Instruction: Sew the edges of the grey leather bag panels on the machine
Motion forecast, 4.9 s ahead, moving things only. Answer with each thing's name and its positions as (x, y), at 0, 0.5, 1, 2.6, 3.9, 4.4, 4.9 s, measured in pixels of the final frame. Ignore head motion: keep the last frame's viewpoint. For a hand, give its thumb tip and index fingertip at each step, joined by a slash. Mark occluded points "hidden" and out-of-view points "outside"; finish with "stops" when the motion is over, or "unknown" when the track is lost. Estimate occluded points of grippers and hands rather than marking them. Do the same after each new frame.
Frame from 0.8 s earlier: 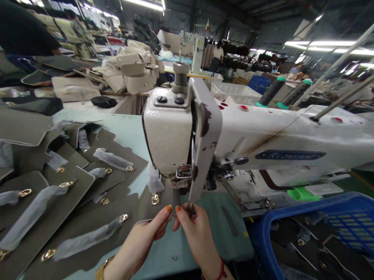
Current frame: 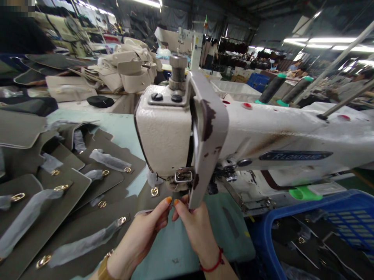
grey leather bag panel with wrapped handle: (154, 191) (151, 184) (149, 184) (137, 185) (127, 198) (132, 196) (133, 185)
small dark thread snips: (188, 216) (183, 224) (180, 228) (180, 199) hidden hidden (186, 197)
left hand: (170, 200)/(164, 220) (170, 188)/(157, 206) (170, 187)/(157, 202) (155, 203)/(166, 180) unknown
right hand: (177, 201)/(176, 214) (174, 225)/(170, 233) (174, 228)/(169, 238) (170, 190)/(164, 205) (176, 204)/(169, 228) (175, 192)/(170, 214) (175, 187)/(167, 206)

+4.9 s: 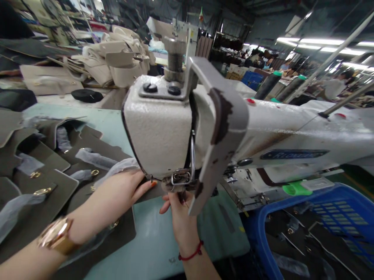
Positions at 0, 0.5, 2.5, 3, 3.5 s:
grey leather bag panel with wrapped handle: (126, 187) (126, 194) (124, 238) (142, 239) (158, 240)
small dark thread snips: (182, 197) (182, 197) (184, 212) (170, 200) (180, 200)
left hand: (148, 191)/(148, 188) (165, 192)/(168, 205) (156, 222)/(158, 234) unknown
right hand: (171, 187)/(163, 207) (171, 186)/(161, 201) (174, 201)/(166, 213) (161, 192)/(161, 209) (168, 196)/(170, 210)

